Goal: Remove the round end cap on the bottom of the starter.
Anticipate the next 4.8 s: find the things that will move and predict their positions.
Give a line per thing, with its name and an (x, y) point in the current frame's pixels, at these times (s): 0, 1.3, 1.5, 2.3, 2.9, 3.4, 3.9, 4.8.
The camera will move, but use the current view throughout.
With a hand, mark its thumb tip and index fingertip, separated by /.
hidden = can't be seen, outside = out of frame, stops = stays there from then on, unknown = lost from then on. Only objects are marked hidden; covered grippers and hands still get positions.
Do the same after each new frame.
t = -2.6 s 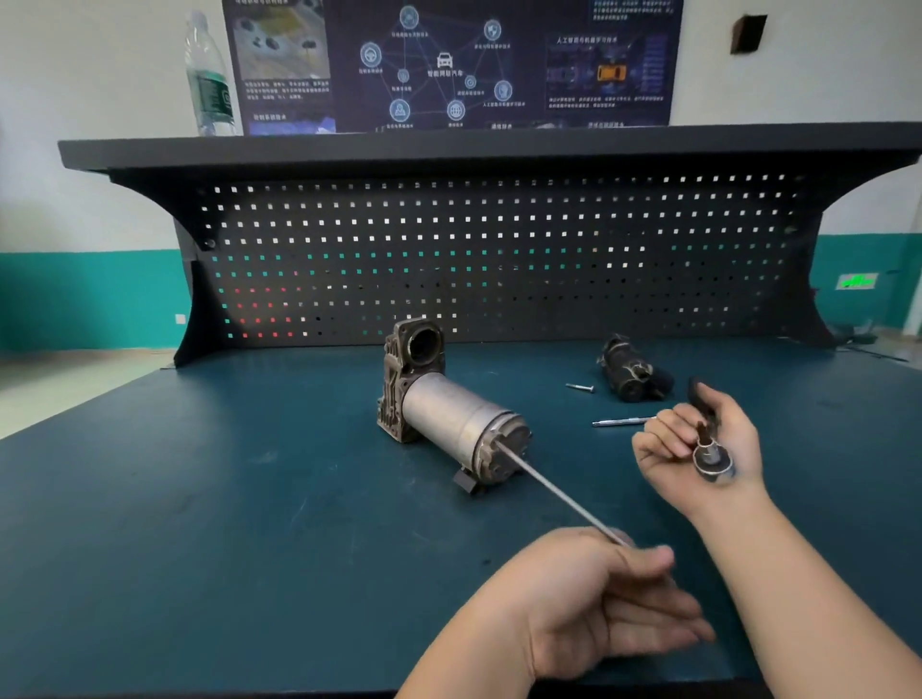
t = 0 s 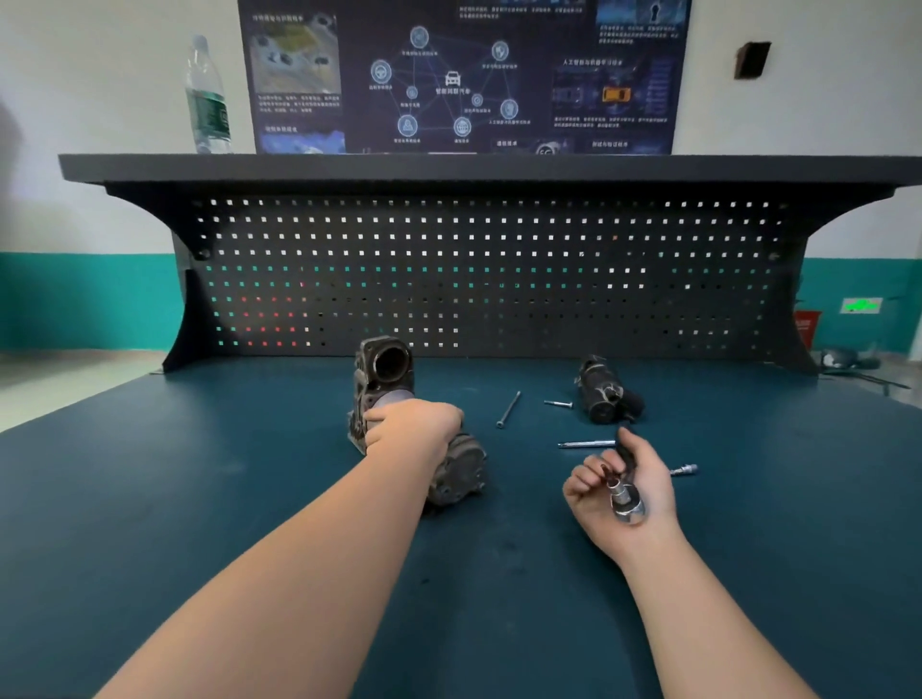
gray cylindrical starter motor: (421, 429) (426, 449) (415, 454) (360, 453) (396, 466) (380, 455) (372, 456) (366, 458)
ratchet wrench with black handle: (625, 473) (499, 431) (490, 433) (441, 440) (476, 428) (518, 429) (545, 435) (452, 451)
left hand: (448, 419)/(367, 424) (458, 350)/(438, 369) (444, 349)/(422, 364) (355, 366)/(342, 373) (357, 411)/(363, 408) (391, 452)/(391, 413) (385, 498)/(411, 490) (459, 485)/(479, 494)
right hand: (613, 428)/(624, 472) (500, 388)/(482, 419) (493, 394)/(471, 421) (444, 392)/(428, 442) (471, 380)/(464, 427) (498, 377)/(515, 427) (548, 374)/(551, 434) (415, 429)/(441, 470)

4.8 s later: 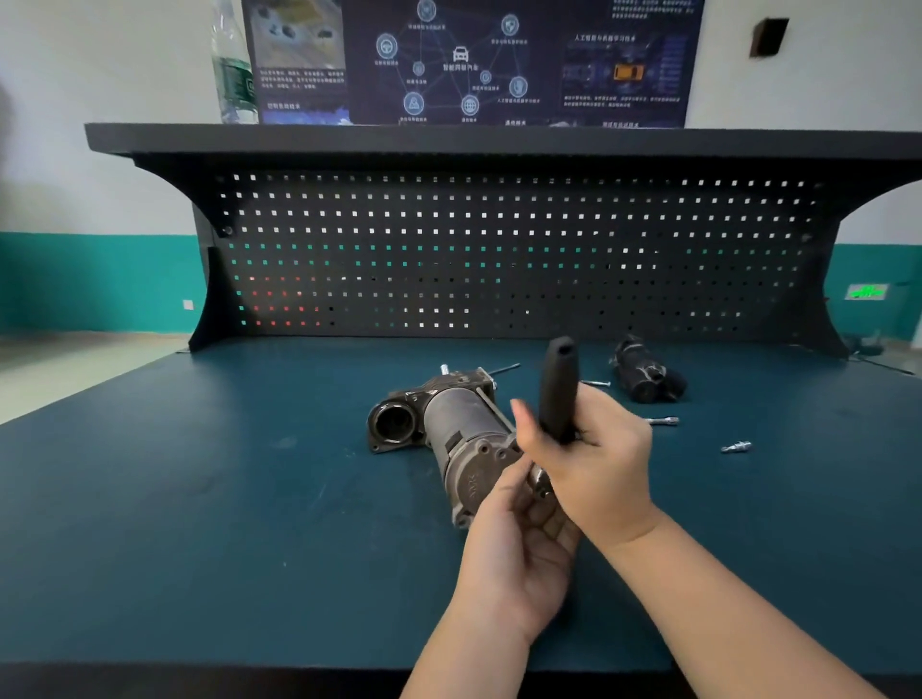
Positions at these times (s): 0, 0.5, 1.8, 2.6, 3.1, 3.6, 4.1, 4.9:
ratchet wrench with black handle: (555, 421) (619, 441) (593, 395) (581, 386) (540, 395) (525, 398) (550, 391) (614, 422)
left hand: (547, 457)/(568, 465) (564, 449)/(592, 464) (547, 440)/(578, 446) (557, 446)/(589, 456) (553, 446)/(578, 463) (553, 451)/(570, 466) (554, 450)/(578, 462) (548, 443)/(564, 455)
right hand: (515, 399)/(543, 440) (620, 405)/(608, 440) (576, 348)/(577, 408) (561, 353)/(575, 409) (509, 372)/(536, 409) (495, 379)/(515, 407) (523, 367)/(549, 421) (607, 395)/(597, 426)

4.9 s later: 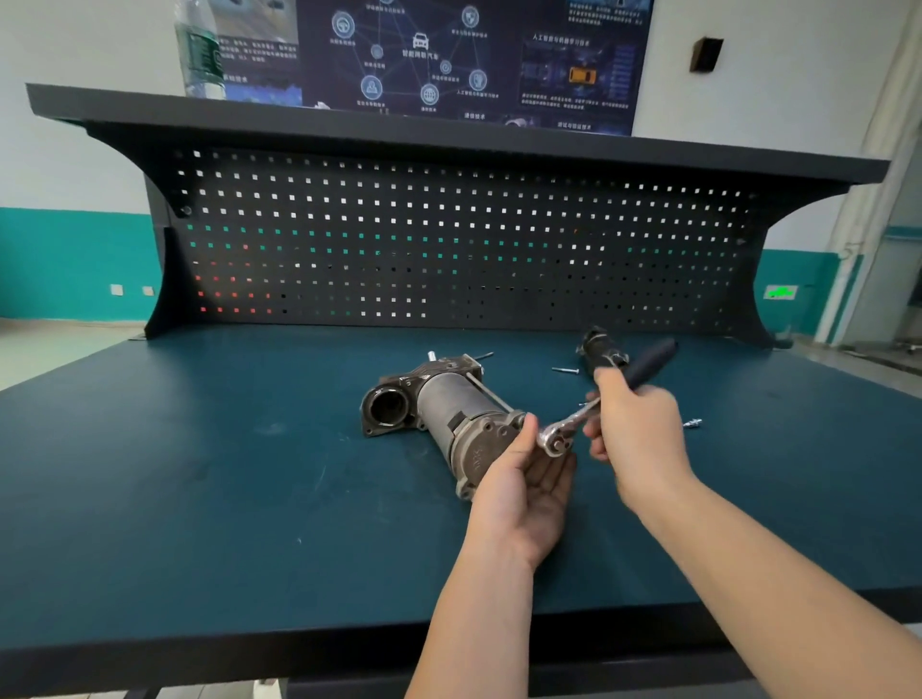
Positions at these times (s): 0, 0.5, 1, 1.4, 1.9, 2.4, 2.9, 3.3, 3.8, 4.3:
ratchet wrench with black handle: (604, 399) (601, 449) (601, 444) (605, 429) (607, 432) (604, 417) (581, 379) (602, 409) (581, 380) (566, 373)
right hand: (597, 376)/(590, 403) (598, 427)/(594, 441) (610, 413)/(592, 431) (614, 396)/(593, 423) (621, 396)/(596, 418) (606, 385)/(588, 413) (562, 358)/(570, 384) (602, 379)/(591, 408) (559, 366)/(568, 388) (541, 368)/(561, 387)

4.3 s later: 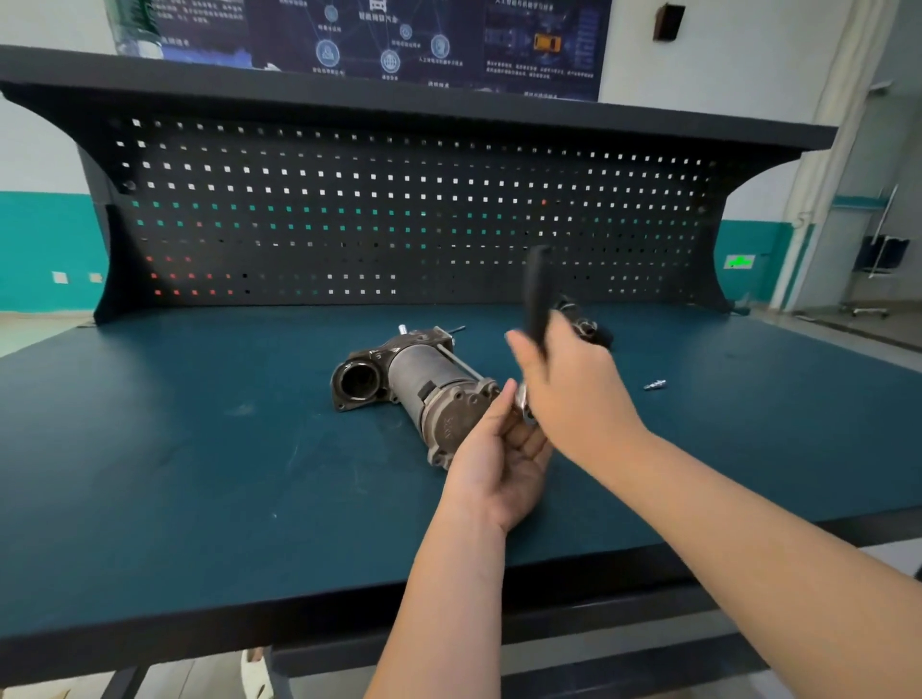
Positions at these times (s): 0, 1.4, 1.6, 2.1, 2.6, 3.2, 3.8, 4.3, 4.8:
ratchet wrench with black handle: (534, 336) (530, 331) (566, 356) (567, 362) (529, 342) (494, 365) (481, 341) (482, 343) (505, 342)
left hand: (521, 387)/(540, 390) (519, 390)/(542, 390) (515, 389)/(540, 391) (512, 386)/(538, 390) (510, 385)/(534, 385) (515, 400)/(526, 413) (512, 399)/(529, 404) (510, 391)/(534, 394) (515, 388)/(540, 400)
right hand: (509, 332)/(530, 350) (509, 333)/(521, 353) (567, 339)/(547, 367) (573, 338)/(549, 363) (509, 328)/(513, 358) (462, 377)/(483, 368) (453, 352)/(477, 356) (458, 351)/(482, 356) (482, 338)/(499, 359)

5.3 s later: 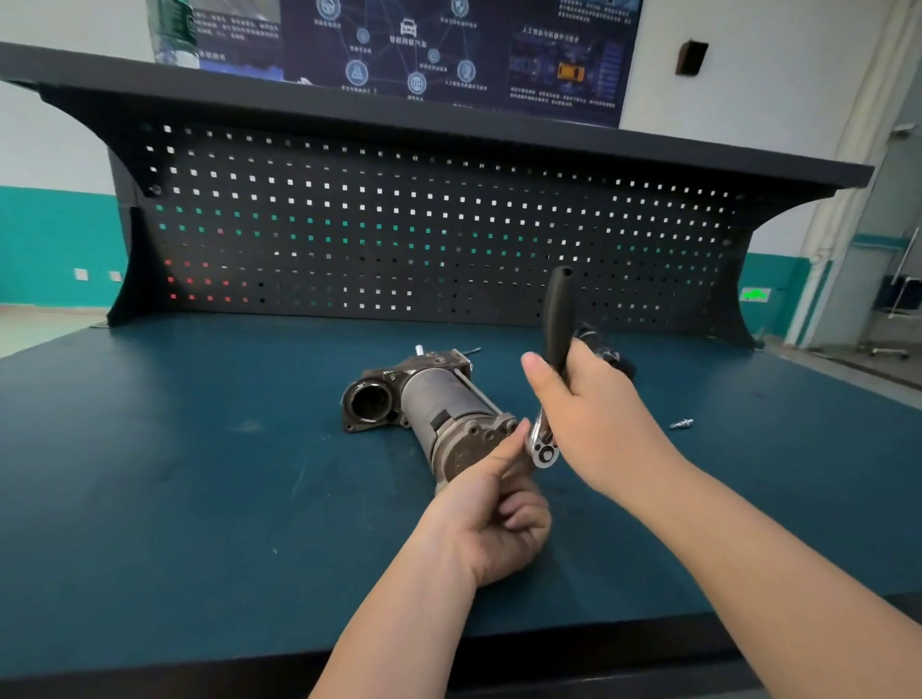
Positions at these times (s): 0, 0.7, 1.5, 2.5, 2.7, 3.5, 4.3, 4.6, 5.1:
ratchet wrench with black handle: (552, 369) (546, 373) (598, 447) (596, 416) (586, 387) (584, 394) (591, 391) (595, 415) (598, 431)
right hand: (527, 349)/(547, 387) (520, 366)/(542, 392) (606, 418)/(584, 435) (603, 385)/(580, 411) (571, 364)/(565, 393) (577, 366)/(567, 402) (576, 370)/(568, 402) (593, 386)/(577, 408) (600, 407)/(577, 429)

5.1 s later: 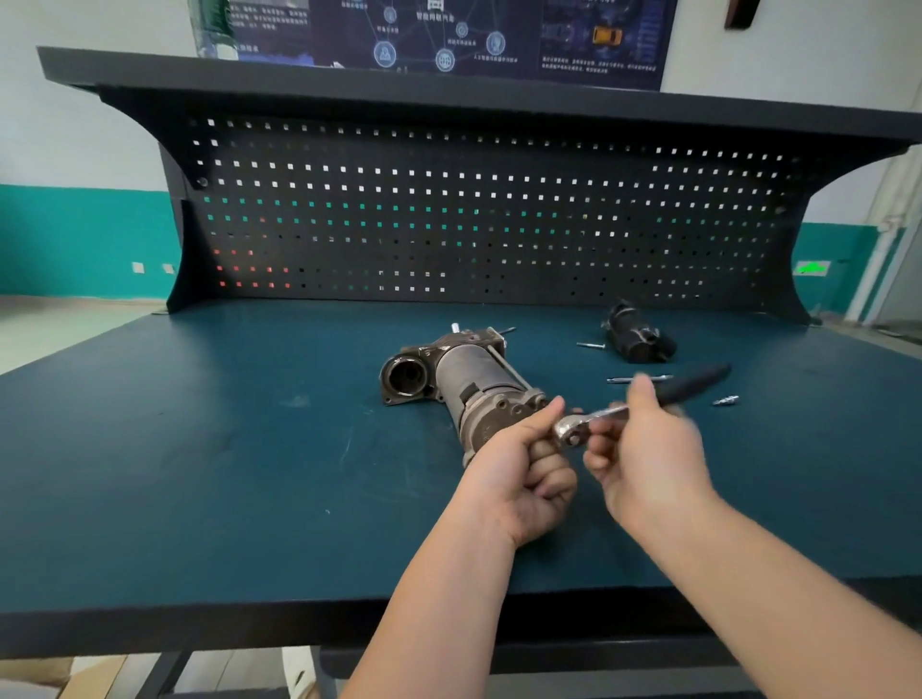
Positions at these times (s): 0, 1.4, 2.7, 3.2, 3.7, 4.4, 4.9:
gray cylindrical starter motor: (470, 383) (478, 352) (474, 355) stops
ratchet wrench with black handle: (637, 402) (611, 312) (611, 313) (614, 324) (616, 323) (596, 323) (605, 317)
left hand: (568, 405)/(566, 426) (563, 335)/(558, 362) (584, 352)/(598, 364) (579, 356)/(591, 363) (576, 351)/(588, 365) (579, 360)/(586, 360) (582, 358)/(590, 364)
right hand: (638, 378)/(615, 400) (595, 298)/(595, 334) (596, 296)/(591, 324) (604, 304)/(599, 334) (611, 302)/(603, 331) (575, 317)/(576, 343) (586, 310)/(586, 339)

